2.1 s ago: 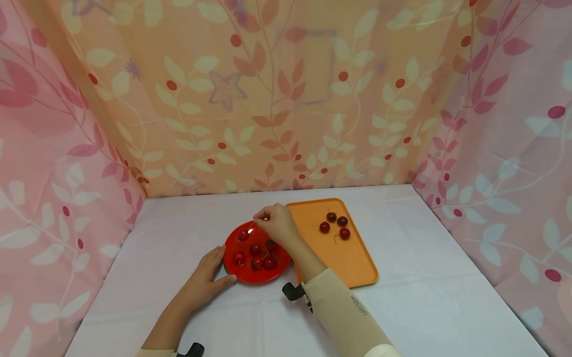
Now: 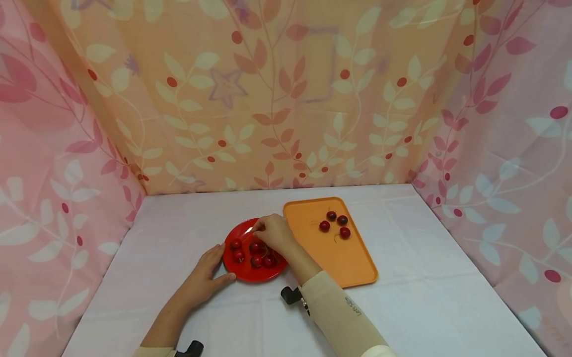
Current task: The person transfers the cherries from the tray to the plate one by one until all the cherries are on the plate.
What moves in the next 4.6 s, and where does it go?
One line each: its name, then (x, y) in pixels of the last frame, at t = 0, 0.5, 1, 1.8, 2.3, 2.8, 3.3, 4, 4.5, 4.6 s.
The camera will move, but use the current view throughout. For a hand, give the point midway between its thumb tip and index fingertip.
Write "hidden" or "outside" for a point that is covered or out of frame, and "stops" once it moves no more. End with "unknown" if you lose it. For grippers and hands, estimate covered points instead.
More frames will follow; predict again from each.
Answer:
right hand: (251, 234) (253, 231) (252, 230) (272, 230) (290, 229) (309, 232) (321, 233) (336, 238) stops

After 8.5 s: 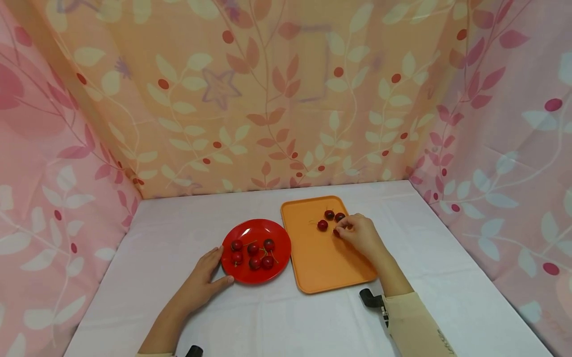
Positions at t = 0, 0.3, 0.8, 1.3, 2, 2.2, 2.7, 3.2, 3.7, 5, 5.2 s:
red cherry with stem: (337, 232) (335, 231) (331, 229) (319, 227) (298, 225) (290, 226) (271, 228) (260, 234) (261, 237) stops
right hand: (336, 230) (335, 229) (330, 226) (318, 223) (296, 221) (287, 221) (267, 222) (255, 228) (256, 232) (265, 239) (266, 238)

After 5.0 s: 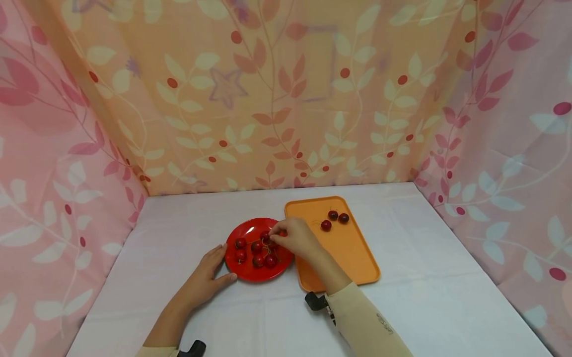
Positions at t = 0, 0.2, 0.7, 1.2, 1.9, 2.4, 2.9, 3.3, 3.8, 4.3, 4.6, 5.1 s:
red cherry with stem: (326, 225) (326, 225) (326, 225) hidden hidden hidden (321, 218) (319, 219) (319, 223) (306, 223) (301, 223) (295, 221)
right hand: (269, 238) (270, 237) (275, 231) (290, 223) (308, 216) (312, 219) (310, 222) (311, 224) (310, 221) (310, 217) (307, 214) (300, 211)

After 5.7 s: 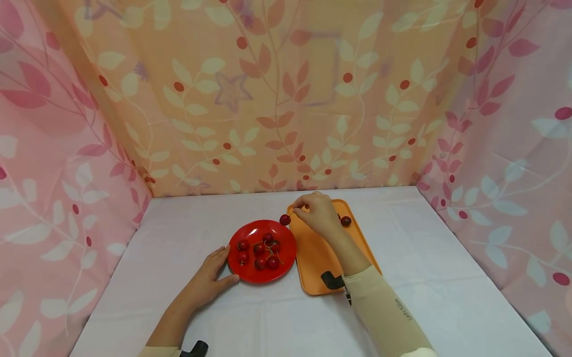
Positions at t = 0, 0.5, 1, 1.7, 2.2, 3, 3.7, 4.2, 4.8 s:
red cherry with stem: (285, 219) (277, 224) (266, 234) (259, 244) (254, 250) (254, 254) stops
right hand: (292, 209) (281, 211) (266, 221) (254, 232) (248, 241) (258, 246) (266, 248) (268, 246) (271, 239)

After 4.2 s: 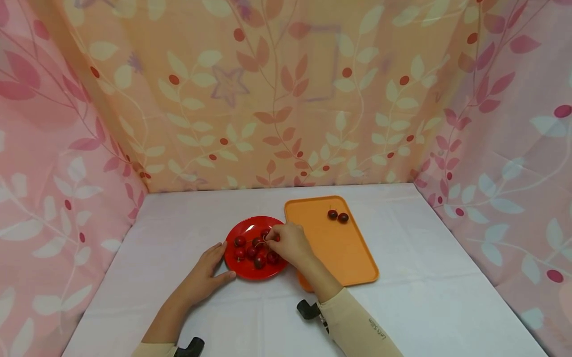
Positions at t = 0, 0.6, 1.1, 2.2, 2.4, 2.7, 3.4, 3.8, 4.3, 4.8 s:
right hand: (265, 243) (268, 236) (278, 223) (322, 202) (327, 201) (335, 203) (342, 210) (341, 212) stops

